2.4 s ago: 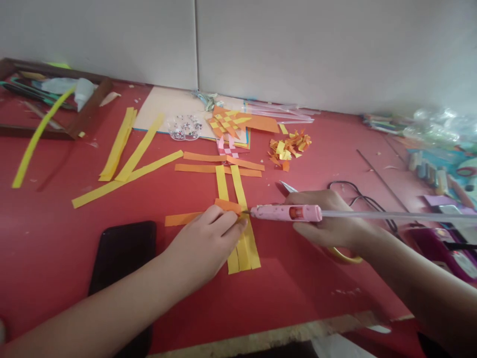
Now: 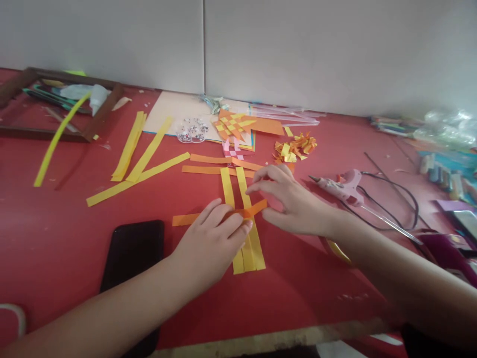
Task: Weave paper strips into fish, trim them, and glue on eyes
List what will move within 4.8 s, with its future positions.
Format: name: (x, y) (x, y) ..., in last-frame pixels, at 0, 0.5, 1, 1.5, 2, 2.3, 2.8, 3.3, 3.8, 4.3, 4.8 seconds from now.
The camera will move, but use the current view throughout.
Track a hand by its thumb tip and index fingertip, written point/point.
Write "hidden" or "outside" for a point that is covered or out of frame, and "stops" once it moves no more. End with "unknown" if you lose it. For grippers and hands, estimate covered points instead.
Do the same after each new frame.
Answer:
yellow and orange paper weave: (244, 224) (244, 224) (243, 224) (244, 224) (244, 226) (245, 227) (243, 230) (243, 228) (244, 229) (244, 233) (244, 236)
left hand: (237, 236)/(249, 223) (237, 237)/(249, 225) (237, 237)/(245, 228) (238, 236)/(248, 226) (244, 235)/(249, 223) (238, 223)/(243, 219) (226, 209)/(221, 193) (227, 212)/(224, 194) (228, 214)/(229, 188) (227, 215)/(234, 186) (224, 220)/(234, 221)
right hand: (267, 207)/(248, 196) (262, 224)/(253, 220) (262, 229)/(247, 216) (266, 229)/(249, 218) (266, 229)/(247, 217) (268, 227)/(247, 219) (254, 232)/(250, 225) (257, 211)/(257, 199) (255, 214)/(255, 198) stops

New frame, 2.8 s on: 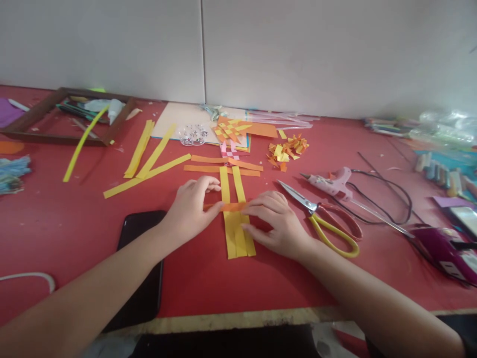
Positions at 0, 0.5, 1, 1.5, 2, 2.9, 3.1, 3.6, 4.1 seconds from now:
left hand: (222, 201)/(217, 187) (223, 205)/(221, 188) (224, 206)/(224, 182) (223, 207)/(228, 180) (220, 210)/(229, 212) (229, 217)/(227, 215) (230, 212)/(228, 213) (230, 220)/(225, 216) (230, 219)/(231, 214)
right hand: (246, 220)/(242, 214) (250, 204)/(250, 193) (248, 206)/(248, 192) (249, 207)/(249, 191) (249, 207)/(249, 191) (247, 214)/(240, 205) (242, 232)/(241, 226) (243, 226)/(241, 223) (249, 203)/(241, 189)

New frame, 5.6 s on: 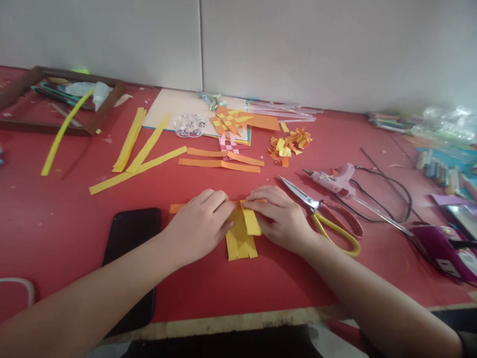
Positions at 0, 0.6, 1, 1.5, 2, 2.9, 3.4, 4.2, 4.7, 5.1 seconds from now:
left hand: (230, 219)/(231, 212) (232, 220)/(232, 210) (233, 222)/(240, 201) (232, 221)/(239, 200) (233, 221)/(236, 200) (230, 220)/(237, 209) (229, 220)/(238, 208) (229, 216)/(225, 220) stops
right hand: (255, 209)/(241, 209) (247, 219)/(243, 212) (245, 221)/(240, 209) (245, 222)/(240, 208) (247, 220)/(242, 214) (250, 219)/(246, 207) (245, 232)/(250, 222) (243, 212)/(242, 212) (240, 203)/(238, 209) (257, 205)/(239, 208)

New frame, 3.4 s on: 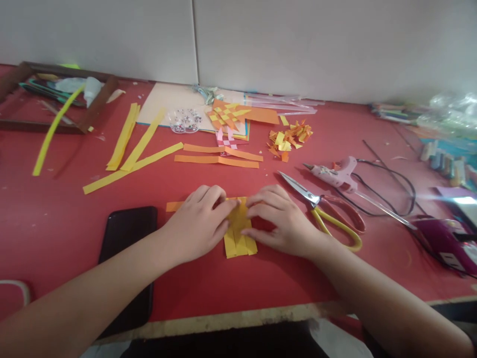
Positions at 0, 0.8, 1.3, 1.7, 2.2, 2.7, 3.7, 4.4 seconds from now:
left hand: (227, 217)/(236, 205) (227, 214)/(223, 217) (221, 216)/(225, 218) (222, 218)/(223, 220) (223, 216)/(224, 219) (224, 217)/(228, 214) stops
right hand: (243, 229)/(249, 219) (242, 209)/(241, 209) (238, 199)/(237, 206) (256, 201)/(238, 204) (242, 204)/(235, 208) (236, 198)/(237, 200) (246, 215)/(237, 214) (248, 217)/(235, 209)

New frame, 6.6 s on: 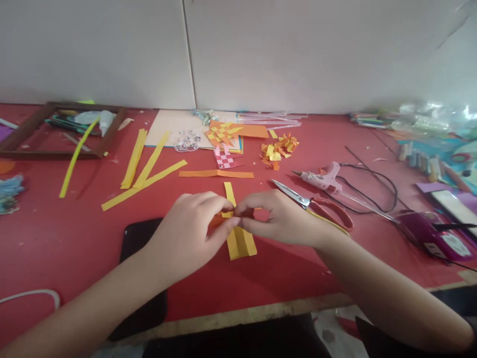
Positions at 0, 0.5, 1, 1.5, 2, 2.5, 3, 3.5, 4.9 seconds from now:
orange paper strip: (235, 216) (234, 214) (234, 214) (230, 208) (230, 214) (232, 214) (229, 214) (230, 214) (219, 233)
left hand: (234, 216)/(230, 214) (224, 213)/(221, 219) (224, 215)/(227, 211) (212, 205)/(216, 204) (214, 214)/(219, 214) (224, 221)/(226, 221) (225, 223)/(226, 224) (224, 222)/(227, 221) (213, 222)/(218, 231)
right hand: (239, 220)/(235, 223) (247, 205)/(247, 208) (245, 211)/(246, 211) (249, 202)/(251, 203) (250, 210)/(248, 208) (249, 209)/(249, 208) (247, 208)/(247, 203) (247, 212)/(246, 204) (251, 206)/(248, 210)

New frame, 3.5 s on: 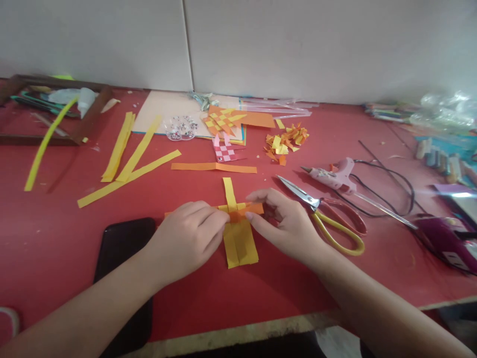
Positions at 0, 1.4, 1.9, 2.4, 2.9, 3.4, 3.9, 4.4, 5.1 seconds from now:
yellow and orange paper weave: (238, 230) (238, 229) (232, 210) (238, 222) (238, 229) stops
orange paper strip: (229, 216) (215, 241) (207, 245) (207, 243) (207, 238) (203, 236) (226, 215) (228, 218) (229, 214)
left hand: (221, 225)/(226, 224) (208, 226)/(214, 237) (206, 229)/(216, 233) (213, 224)/(220, 220) (211, 229)/(218, 229) (210, 232)/(226, 228) (210, 217)/(219, 206) (219, 219)/(218, 223) (215, 214)/(216, 213)
right hand: (249, 213)/(247, 204) (254, 207)/(250, 212) (248, 210)/(240, 203) (244, 220)/(234, 213) (237, 221)/(235, 222) (244, 209)/(239, 209) (251, 211)/(244, 200) (243, 213)/(241, 204) (247, 210)/(244, 202)

